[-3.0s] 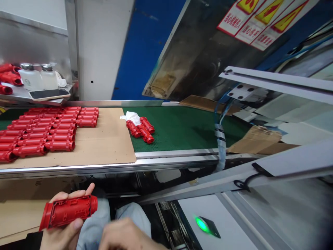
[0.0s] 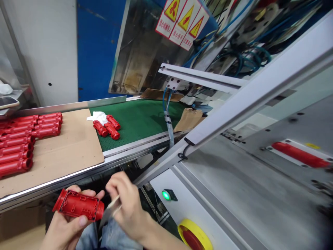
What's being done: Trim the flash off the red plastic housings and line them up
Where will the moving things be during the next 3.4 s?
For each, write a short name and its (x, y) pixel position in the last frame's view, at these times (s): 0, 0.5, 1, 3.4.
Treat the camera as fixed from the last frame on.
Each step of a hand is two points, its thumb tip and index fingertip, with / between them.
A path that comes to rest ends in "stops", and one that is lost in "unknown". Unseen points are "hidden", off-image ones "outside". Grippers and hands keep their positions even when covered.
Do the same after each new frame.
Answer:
red plastic housing: (79, 205) (49, 138) (50, 133) (52, 136)
red plastic housing: (100, 128) (100, 128) (100, 128) (92, 229)
utility knife: (110, 210) (113, 134) (113, 135) (113, 208)
left hand: (92, 208)/(79, 190) (60, 148)/(59, 139) (58, 139)/(60, 135) (102, 242)/(108, 195)
right hand: (111, 187)/(106, 195) (110, 135)/(111, 133) (104, 134)/(105, 129) (101, 212)/(101, 213)

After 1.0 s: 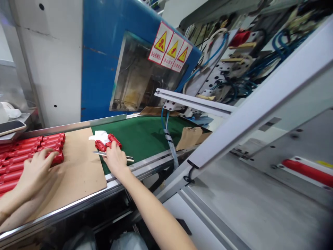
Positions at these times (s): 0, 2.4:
red plastic housing: (101, 147) outside
utility knife: (114, 157) outside
left hand: (59, 164)/(61, 158) outside/(110, 232)
right hand: (105, 155)/(106, 151) outside

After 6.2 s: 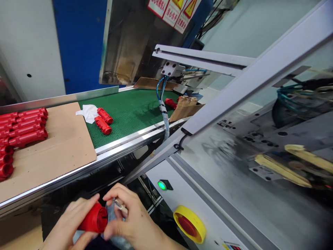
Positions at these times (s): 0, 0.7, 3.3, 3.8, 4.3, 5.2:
red plastic housing: hidden (91, 220) hidden hidden (53, 221) (51, 220)
utility knife: (120, 206) (137, 228) (101, 208) (100, 213) (88, 229) (97, 236)
right hand: (98, 223)/(102, 206) (108, 247)/(110, 213) (86, 216)/(97, 213) (75, 216)/(77, 208) (85, 210)/(82, 215) (84, 223)/(84, 232)

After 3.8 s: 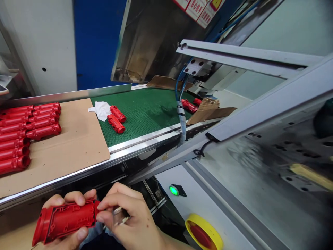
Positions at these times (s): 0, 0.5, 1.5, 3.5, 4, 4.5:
red plastic housing: hidden (72, 222) (71, 221) (90, 214) (68, 176) (52, 147)
utility knife: (119, 218) (106, 234) (117, 244) (137, 211) (142, 245) (136, 146)
right hand: (94, 219)/(94, 210) (103, 213)/(99, 217) (104, 228)/(103, 237) (109, 235)/(106, 228) (114, 240)/(105, 219) (124, 140)/(125, 148)

